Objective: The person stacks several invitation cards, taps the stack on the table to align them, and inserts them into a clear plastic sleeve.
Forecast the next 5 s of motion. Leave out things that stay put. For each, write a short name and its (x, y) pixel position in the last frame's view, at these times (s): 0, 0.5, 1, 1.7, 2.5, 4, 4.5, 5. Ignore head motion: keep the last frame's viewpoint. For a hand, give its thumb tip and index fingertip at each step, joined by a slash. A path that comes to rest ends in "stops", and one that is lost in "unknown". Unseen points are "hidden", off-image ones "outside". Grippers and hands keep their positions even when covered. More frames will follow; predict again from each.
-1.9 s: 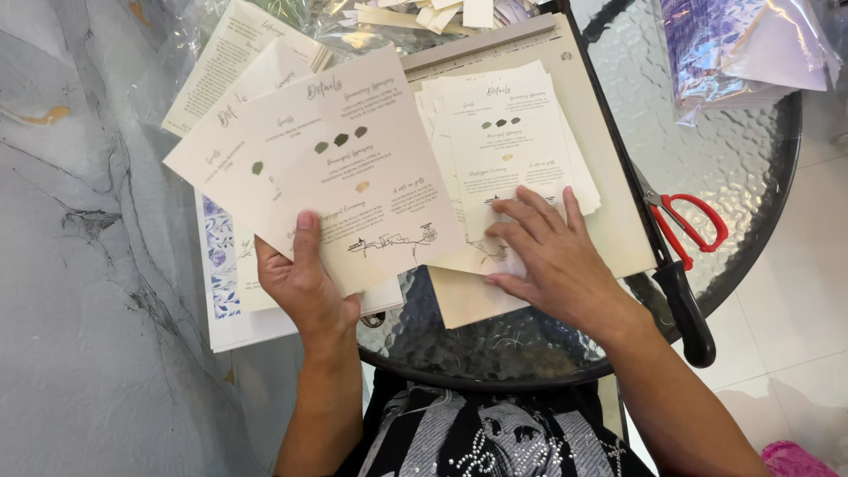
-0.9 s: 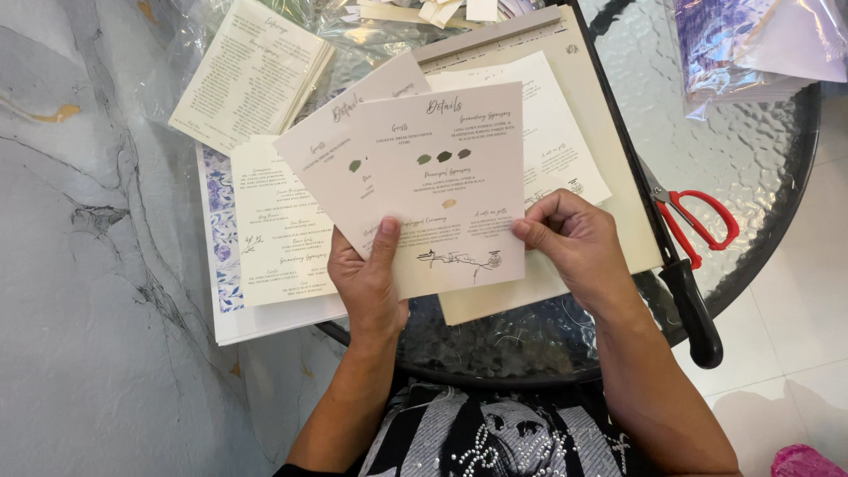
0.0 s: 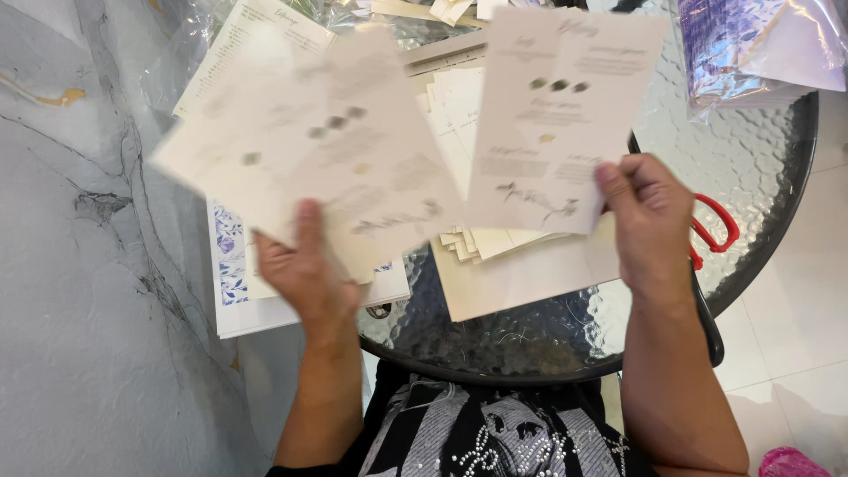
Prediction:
fanned bunch of Details cards: (318, 159) (356, 163) (419, 174) (389, 166) (353, 160) (368, 157) (375, 161) (443, 181)
single Details card: (559, 122) (510, 167) hidden hidden hidden hidden hidden hidden
single Details card: hidden hidden (456, 179) (484, 173) (509, 159) hidden hidden hidden
single Details card: hidden hidden hidden hidden hidden (579, 144) (509, 165) hidden
left hand: (301, 207)/(288, 206) (334, 204)/(312, 195) (397, 203)/(377, 194) (419, 212)/(399, 197) (330, 200)/(309, 191) (357, 213)/(352, 198) (367, 210)/(347, 200) (433, 220)/(415, 209)
right hand: (604, 162)/(603, 176) (553, 174)/(583, 180) (515, 223)/(535, 209) (538, 198)/(545, 210) (546, 186)/(576, 184) (629, 168)/(627, 185) (548, 174)/(584, 161) (521, 218)/(543, 214)

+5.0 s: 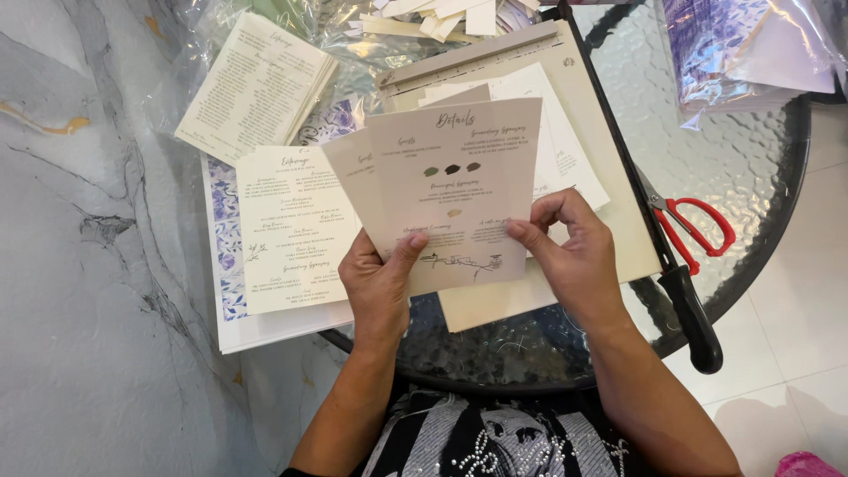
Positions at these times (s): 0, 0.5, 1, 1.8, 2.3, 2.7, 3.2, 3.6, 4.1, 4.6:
stack of Details invitation cards: (559, 152) (559, 152) (559, 152) (481, 177) (461, 190) (473, 202) (491, 222) (493, 260) (503, 277) (490, 233)
fanned bunch of Details cards: (431, 192) (387, 184) (296, 171) hidden hidden hidden hidden hidden hidden hidden
single Details card: (453, 193) (534, 181) (502, 176) hidden hidden hidden hidden hidden hidden hidden
left hand: (422, 230)/(405, 220) (378, 217)/(376, 210) (280, 211)/(255, 192) (453, 212)/(400, 164) (443, 215)/(388, 175) (452, 224)/(402, 176) (476, 251)/(432, 191) (475, 293)/(447, 234) (478, 300)/(432, 228) (459, 241)/(424, 198)
right hand: (509, 226)/(531, 221) (611, 177)/(613, 177) (554, 177)/(576, 189) (543, 167)/(584, 139) (519, 196)/(545, 154) (550, 205)/(561, 167) (549, 231)/(560, 193) (548, 280)/(555, 242) (592, 302)/(583, 282) (593, 305)/(570, 309)

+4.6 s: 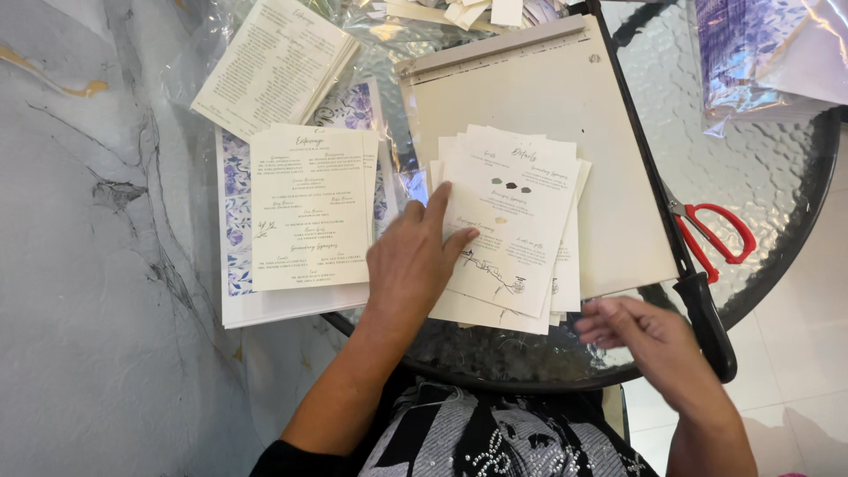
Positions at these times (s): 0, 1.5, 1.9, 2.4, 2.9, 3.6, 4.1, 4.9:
stack of Details invitation cards: (506, 225) (639, 227) (594, 213) (602, 220) (602, 222) (600, 219) (592, 222) (593, 233)
left hand: (474, 231)/(442, 185) (543, 268)/(496, 162) (501, 233)/(479, 189) (534, 229)/(492, 140) (560, 190)/(501, 115) (520, 169)/(493, 102) (523, 178)/(505, 119) (570, 227)/(488, 132)
right hand: (604, 305)/(580, 308) (636, 290)/(673, 237) (592, 250)/(600, 218) (726, 266)/(726, 163) (724, 196)/(714, 191) (692, 191)/(676, 165) (693, 199)/(659, 184) (683, 201)/(645, 218)

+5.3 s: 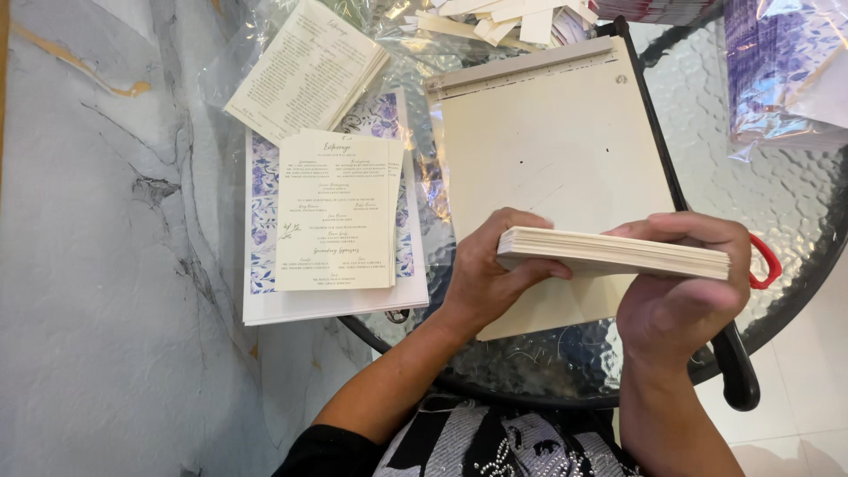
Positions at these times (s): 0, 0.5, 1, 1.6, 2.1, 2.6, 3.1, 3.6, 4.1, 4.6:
stack of Details invitation cards: (612, 254) (617, 257) (577, 333) (631, 202) (624, 200) (633, 196) (646, 201) (802, 221) hidden hidden
clear plastic sleeve: (429, 183) (429, 183) (429, 183) (417, 180) (409, 179) (410, 150) (491, 193) (545, 221) (536, 192) (528, 163)
left hand: (566, 269)/(546, 227) (558, 279)/(540, 234) (586, 335)/(570, 287) (472, 172)/(444, 105) (424, 124)/(429, 113) (424, 45)/(422, 21) unknown
right hand: (722, 299)/(663, 224) (684, 286)/(660, 246) (613, 360)/(600, 313) (663, 243)/(659, 201) (657, 242)/(651, 196) (678, 244)/(655, 200) (692, 249)/(665, 208) outside/(847, 240) unknown

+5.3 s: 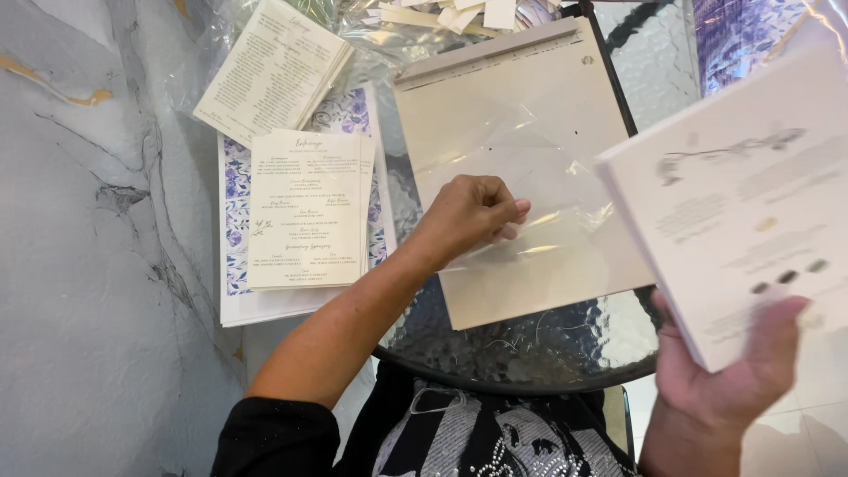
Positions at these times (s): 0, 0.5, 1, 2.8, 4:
stack of Details invitation cards: (742, 205) (631, 238) (623, 236) (544, 161) (544, 161)
clear plastic sleeve: (523, 186) (521, 137) (523, 149) (519, 175) (550, 188)
left hand: (529, 205)/(516, 220) (512, 127)/(502, 134) (584, 201)/(565, 197) (308, 227)/(248, 182) (533, 284)/(506, 220)
right hand: (791, 300)/(760, 252) (651, 287)/(675, 243) (641, 275)/(640, 239) unknown

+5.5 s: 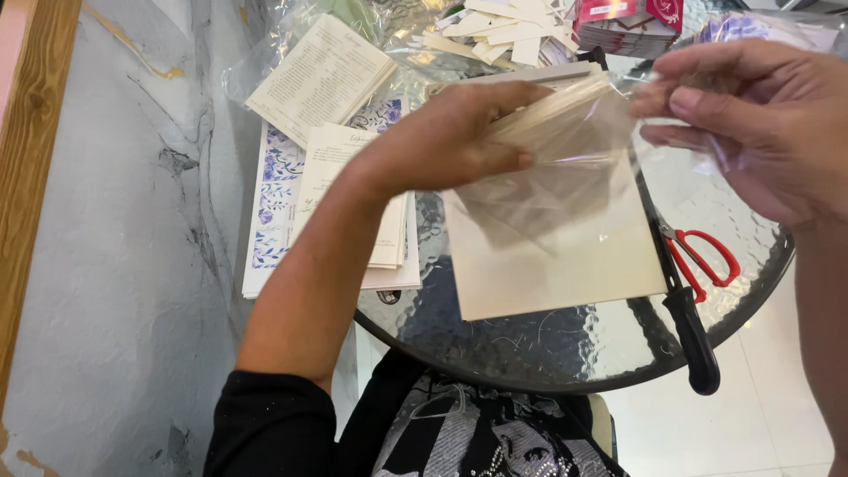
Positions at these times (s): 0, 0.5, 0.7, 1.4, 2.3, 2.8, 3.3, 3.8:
stack of Details invitation cards: (546, 159) (539, 270) (555, 259) (607, 209) (619, 186) (587, 183) (589, 192) (585, 210)
clear plastic sleeve: (570, 172) (539, 266) (552, 241) (619, 187) (631, 155) (594, 164) (588, 196) (575, 211)
left hand: (528, 160)/(556, 115) (536, 160)/(546, 164) (513, 140)/(512, 134) (548, 92)/(551, 93) (569, 112)/(580, 106) (540, 133)/(549, 109) (501, 142)/(500, 171) (501, 176)/(493, 196)
right hand: (684, 93)/(664, 66) (625, 203)/(609, 173) (646, 164)/(636, 168) outside/(815, 98) outside/(774, 126) (674, 178)/(680, 126) (684, 193)/(678, 199) (646, 209)/(691, 213)

